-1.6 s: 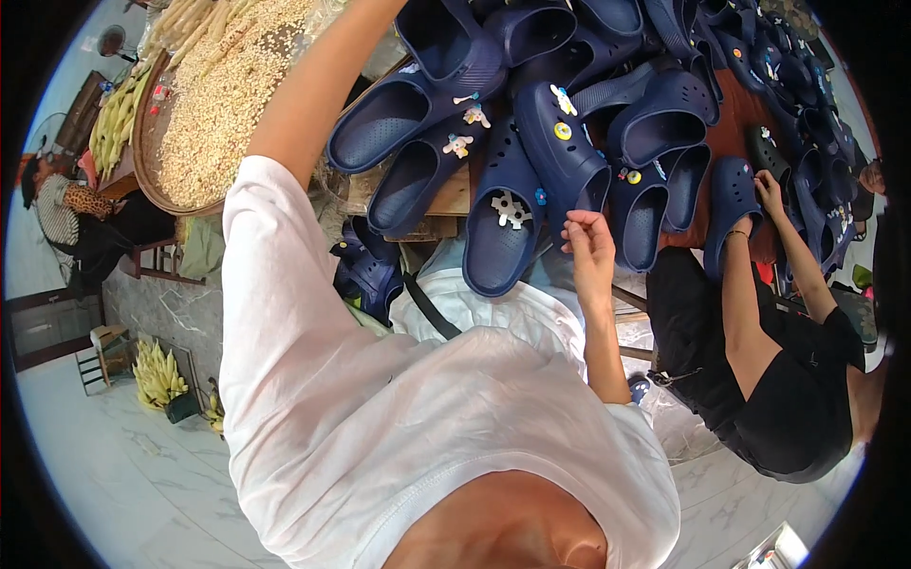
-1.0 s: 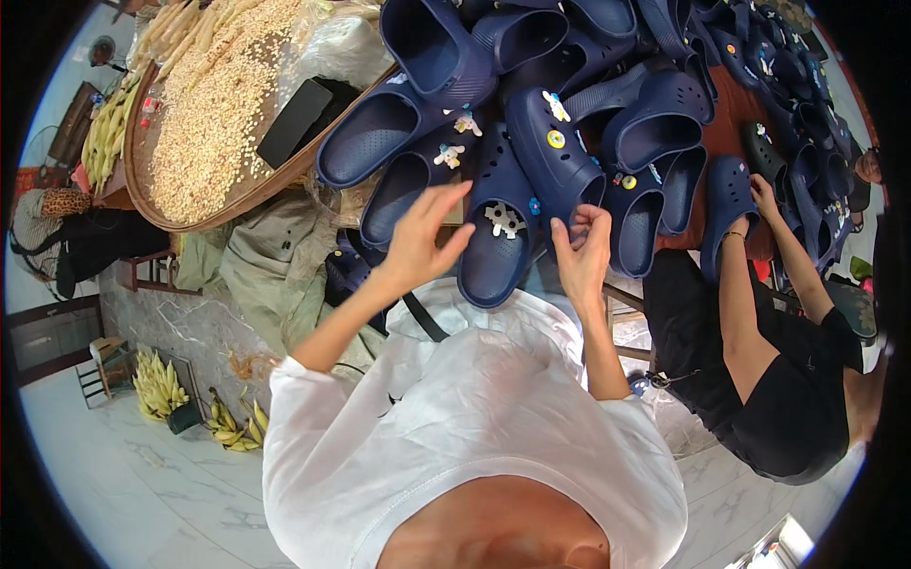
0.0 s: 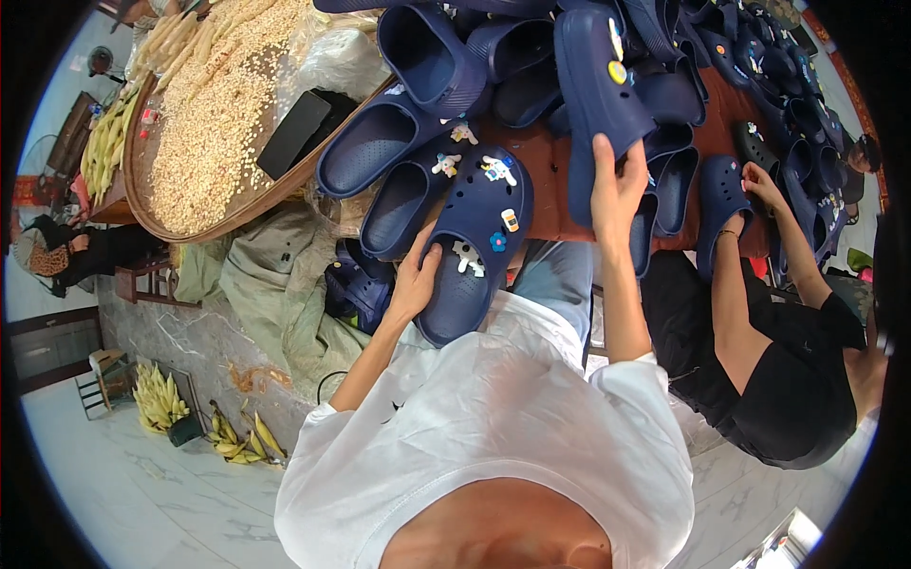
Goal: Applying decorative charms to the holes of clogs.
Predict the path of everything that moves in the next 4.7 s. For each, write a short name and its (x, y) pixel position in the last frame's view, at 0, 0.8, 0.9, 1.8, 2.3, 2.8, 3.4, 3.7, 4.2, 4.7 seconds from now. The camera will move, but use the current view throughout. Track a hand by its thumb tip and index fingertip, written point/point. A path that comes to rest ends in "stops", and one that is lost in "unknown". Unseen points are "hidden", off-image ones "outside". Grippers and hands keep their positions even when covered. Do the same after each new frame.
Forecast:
navy clog: (474, 242) (489, 210) (490, 211) (496, 205) (489, 212) (489, 209) (484, 218) (470, 227) (445, 236) (472, 233)
navy clog with round yellow charm: (601, 102) (603, 48) (603, 52) (579, 101) (579, 101) (579, 101) (579, 101) (579, 101) (554, 128) (522, 148)
bunch of white charms: (468, 257) (468, 257) (468, 257) hidden hidden (498, 240) (568, 185) (565, 184) (560, 183) (552, 180)
left hand: (436, 247)/(437, 220) (472, 243)/(455, 197) (473, 242)/(456, 196) (498, 241)/(470, 194) (494, 239)/(457, 196) (488, 235)/(457, 194) (468, 246)/(452, 205) (445, 261)/(433, 218) (401, 288)/(392, 236) (423, 280)/(421, 228)
right hand: (603, 137)/(612, 117) (584, 21)/(600, 22) (582, 24)/(596, 21) (481, 227)/(483, 192) (481, 232)/(486, 199) (490, 235)/(492, 219) (559, 182)/(573, 173) (555, 167)/(578, 161) (551, 187)/(567, 180) (535, 225)/(548, 213)

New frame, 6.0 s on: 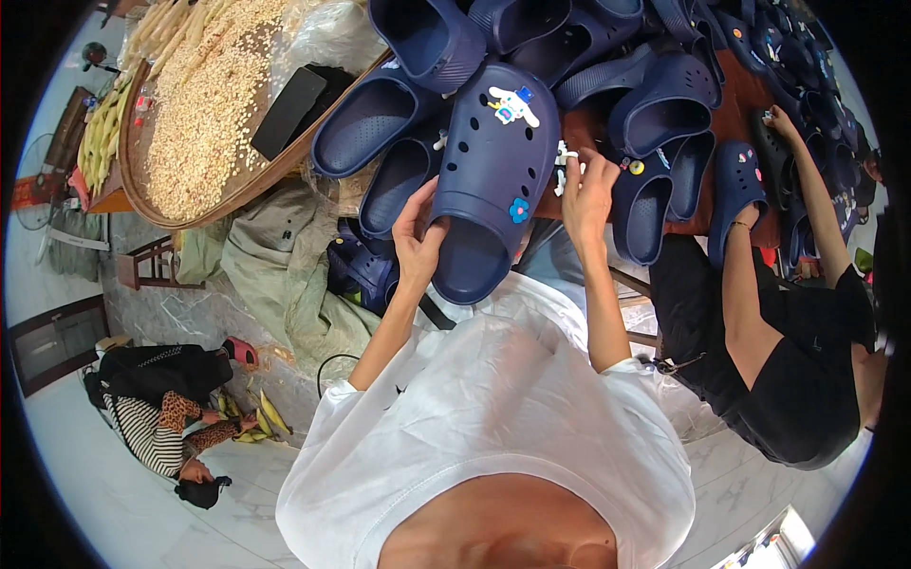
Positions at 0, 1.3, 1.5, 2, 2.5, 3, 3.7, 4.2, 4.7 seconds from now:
navy clog: (492, 182) (484, 194) (492, 192) (501, 206) (461, 205) (354, 226) (360, 287) (351, 285) (351, 285)
white and blue puppy charm: (512, 105) (512, 105) (549, 135) (570, 173) (591, 161) (558, 185) (568, 178) stops
left hand: (446, 220)/(436, 178) (432, 242)/(431, 194) (441, 251)/(440, 201) (460, 260)/(458, 208) (409, 249)/(407, 203) (315, 288)/(305, 258) (345, 306)/(334, 302) (255, 203)/(240, 191) outside
right hand: (574, 160)/(581, 159) (573, 151)/(579, 142) (541, 150)/(569, 119) (551, 149)/(570, 157) (576, 153)/(584, 149) (548, 176)/(554, 157) (541, 182)/(552, 159) (556, 175)/(564, 157) (577, 179)/(581, 167)

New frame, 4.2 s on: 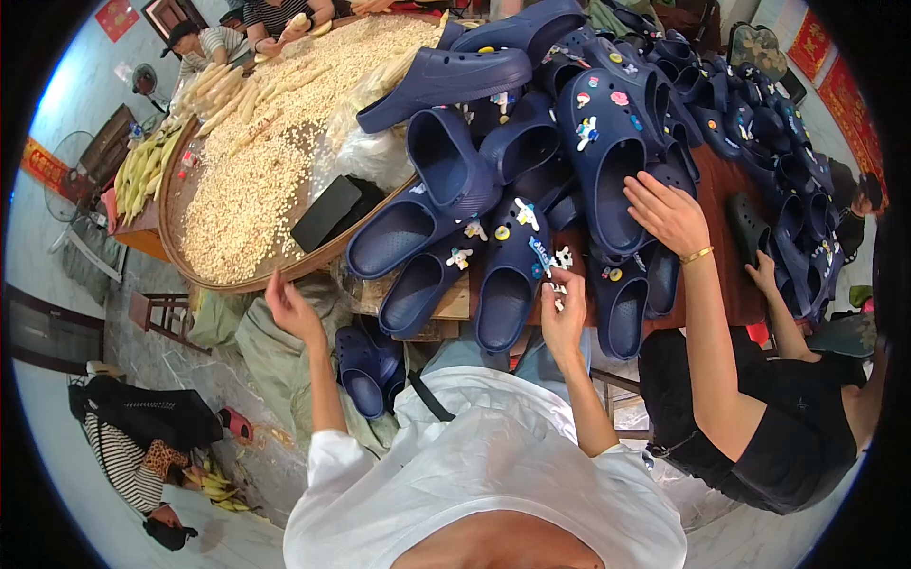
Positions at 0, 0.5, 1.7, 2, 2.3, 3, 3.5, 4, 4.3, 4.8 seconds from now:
navy clog: (446, 83) (466, 73) (376, 361) (322, 395) (335, 393) (365, 373) (379, 365) stops
navy clog: (453, 162) (453, 162) (453, 162) (453, 162) (453, 162) (453, 162) (453, 162) (453, 162) (453, 162) (429, 156)
left hand: (290, 286)/(278, 272) (414, 76)/(395, 60) (348, 394)/(334, 389) (323, 411)/(312, 412) (337, 403)/(329, 400) (379, 388)/(368, 380) (505, 291)/(510, 279) (495, 289)/(496, 278) (468, 222)/(439, 186) (437, 215)/(426, 188)
right hand: (547, 288)/(554, 271) (565, 290)/(568, 279) (551, 294)/(557, 276) (558, 300)/(563, 284) (561, 307)/(566, 292) (561, 322)/(564, 308) (552, 300)/(558, 283) (535, 295)/(546, 272) stops

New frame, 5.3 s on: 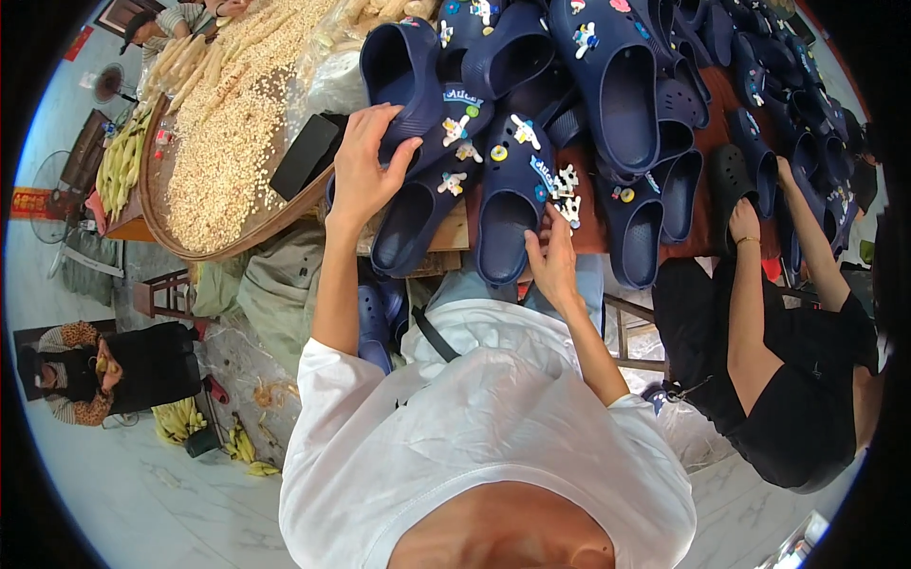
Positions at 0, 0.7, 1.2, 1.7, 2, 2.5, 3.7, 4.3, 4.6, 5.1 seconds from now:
navy clog with round yellow charm: (512, 193) (512, 193) (503, 194) (485, 231) (474, 239) (475, 250) (481, 250) (490, 263) (479, 265) (476, 257)
pale blue heart charm: hidden hidden hidden hidden (521, 208) (520, 214) (485, 244) (494, 249) (480, 256) (463, 252)
left hand: (414, 139)/(399, 110) (494, 259)/(485, 231) (480, 185)/(495, 181) (487, 234)/(493, 225) (494, 251)/(500, 242) (484, 261)/(491, 252) (484, 243)/(485, 240) (487, 248)/(503, 246) (476, 262)/(486, 253) (453, 264)/(474, 246)
right hand: (528, 234)/(550, 205) (568, 232)/(573, 221) (578, 231)/(584, 222) (571, 231)/(577, 220) (524, 218)/(527, 205) (521, 227)/(525, 212) (539, 248)/(537, 236) (535, 254)/(531, 244) (553, 255)/(564, 237) (544, 252)/(543, 233)

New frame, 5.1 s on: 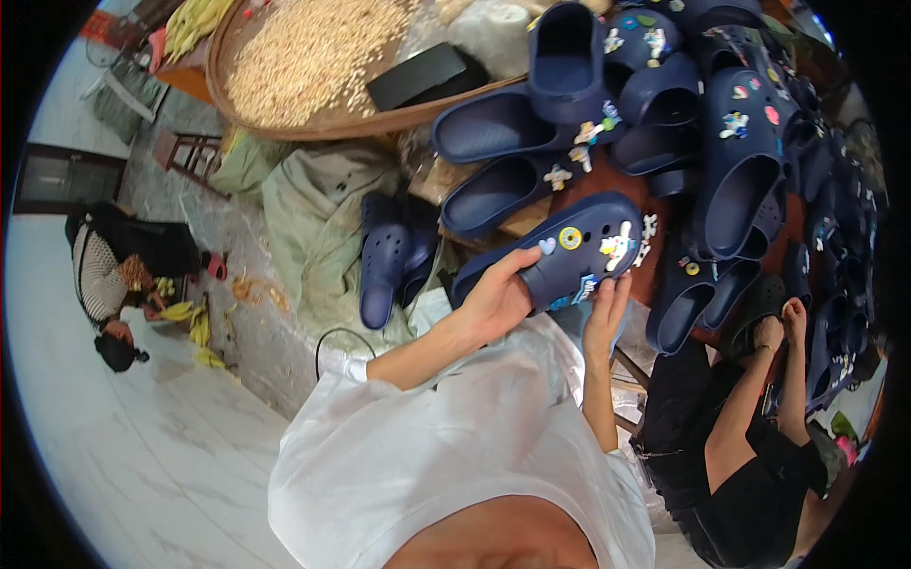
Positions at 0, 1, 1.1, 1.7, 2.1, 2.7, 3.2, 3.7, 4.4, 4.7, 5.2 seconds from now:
navy clog with round yellow charm: (555, 256) (552, 29) (558, 27) hidden hidden hidden hidden hidden hidden hidden hidden
navy clog: (382, 272) (382, 272) (382, 272) (382, 272) (385, 263) (382, 255) (481, 262) (557, 251) (554, 252) (550, 260) (533, 265)
white and blue puppy charm: (635, 256) (635, 256) (635, 256) (635, 256) (635, 256) (635, 256) (635, 256) (652, 254) (610, 232) (607, 235) (608, 253)
left hand: (536, 253)/(556, 244) outside outside (485, 229)/(500, 241) (397, 289)/(388, 293) (349, 269)/(358, 265) (416, 268)/(438, 254) (546, 259)/(552, 259) (566, 262)/(581, 243) (563, 268)/(580, 249) (554, 286)/(560, 281)
right hand: (607, 280)/(611, 262) (595, 299)/(596, 292) (594, 299)/(595, 291) (589, 296)/(589, 289) (584, 289)/(583, 282) (628, 285)/(635, 274) (615, 262)/(632, 254) (657, 259)/(653, 253) (617, 235)/(619, 229) (609, 241)/(616, 234) (600, 262)/(609, 247)

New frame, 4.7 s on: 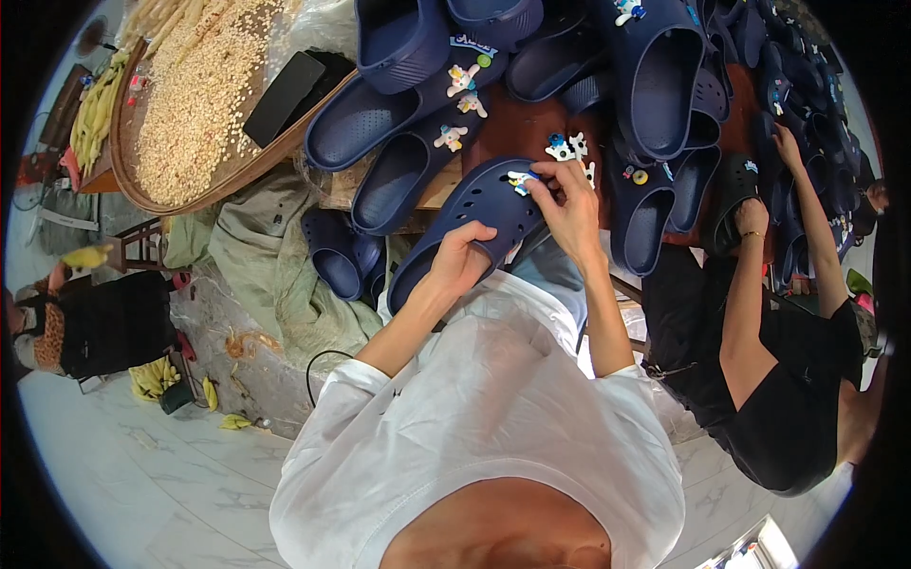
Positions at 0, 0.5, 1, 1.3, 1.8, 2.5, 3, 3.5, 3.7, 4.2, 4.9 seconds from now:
navy clog: (473, 228) (459, 238) (454, 247) (457, 248) (467, 244) stops
white and blue puppy charm: (521, 181) (530, 199) (525, 223) (523, 223) (513, 192) stops
blue flower charm: (559, 173) (559, 173) (559, 173) (559, 173) (559, 173) (560, 176) (528, 201) (529, 206) stops
left hand: (491, 230)/(506, 202) (492, 250)/(496, 242) (478, 281)/(483, 259) (480, 280)/(483, 259) (474, 248)/(485, 223) (473, 238)/(481, 213) (484, 241)/(492, 223) (486, 259)/(487, 248) (480, 261)/(488, 248) (483, 252)/(489, 238) (472, 240)/(482, 224)
right hand: (534, 182)/(539, 172) (533, 207)/(538, 188) (525, 231)/(527, 187) (521, 231)/(526, 191) (573, 188)/(572, 176) (565, 181)/(567, 173) (537, 207)/(536, 196) (530, 211)/(537, 198) (532, 210)/(549, 186) (535, 204)/(547, 179) (565, 180)/(572, 164)

